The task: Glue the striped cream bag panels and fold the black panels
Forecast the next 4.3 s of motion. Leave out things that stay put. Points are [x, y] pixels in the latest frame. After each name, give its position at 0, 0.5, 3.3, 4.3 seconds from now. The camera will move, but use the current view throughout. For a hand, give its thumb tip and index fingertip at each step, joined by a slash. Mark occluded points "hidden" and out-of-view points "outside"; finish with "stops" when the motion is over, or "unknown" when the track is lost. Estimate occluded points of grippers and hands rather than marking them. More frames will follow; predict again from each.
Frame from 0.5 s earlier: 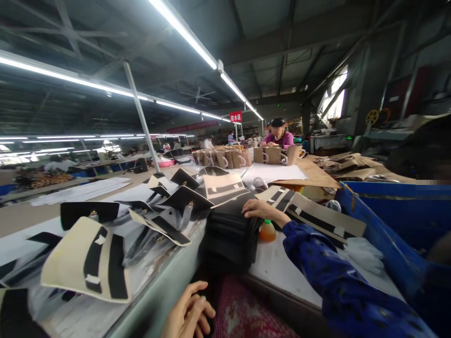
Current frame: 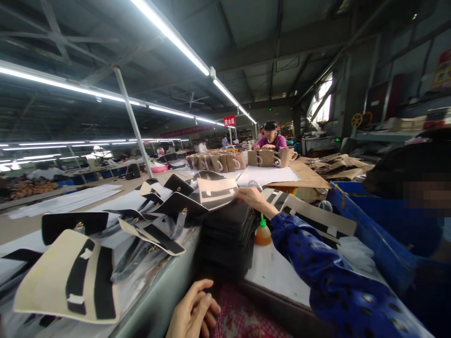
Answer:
cream bag panel with black stripes: [217, 192] [225, 194] [242, 294] [234, 295]
plain black panel: hidden [248, 223] outside outside
left hand: [210, 289]/[214, 284] [227, 261]/[195, 229] [205, 297]/[207, 296] [231, 324]/[234, 291]
right hand: [234, 195]/[236, 195] [232, 203]/[231, 209] [320, 302]/[317, 308] [248, 313]/[232, 305]

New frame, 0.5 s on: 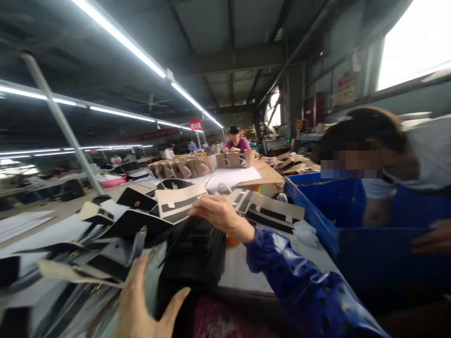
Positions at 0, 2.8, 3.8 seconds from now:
cream bag panel with black stripes: [180, 203] [202, 305] [192, 311]
plain black panel: [204, 228] [270, 324] outside
left hand: [186, 275]/[147, 249] [159, 327]/[165, 323] outside/[193, 306]
right hand: [184, 212]/[188, 217] [267, 285]/[266, 292] [205, 325]/[186, 324]

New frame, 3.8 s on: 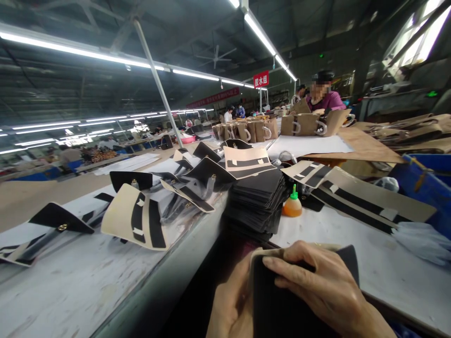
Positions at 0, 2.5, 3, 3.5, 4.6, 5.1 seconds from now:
cream bag panel with black stripes: [266, 253] [259, 267] [256, 270] hidden hidden hidden
plain black panel: [292, 300] [274, 298] [284, 299] [323, 289] [293, 285] [301, 269]
right hand: [282, 270]/[265, 260] [285, 255]/[285, 245] [286, 251]/[273, 252] [274, 257]/[265, 262] [331, 238]/[328, 241] [325, 241]/[326, 239]

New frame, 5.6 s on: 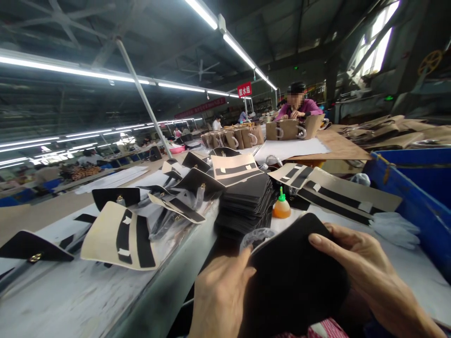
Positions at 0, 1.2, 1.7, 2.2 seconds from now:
plain black panel: [296, 279] [311, 277] [307, 277] [294, 281]
right hand: [301, 240]/[308, 243] [320, 232]/[329, 250] [318, 232]/[326, 245] [317, 235]/[323, 250]

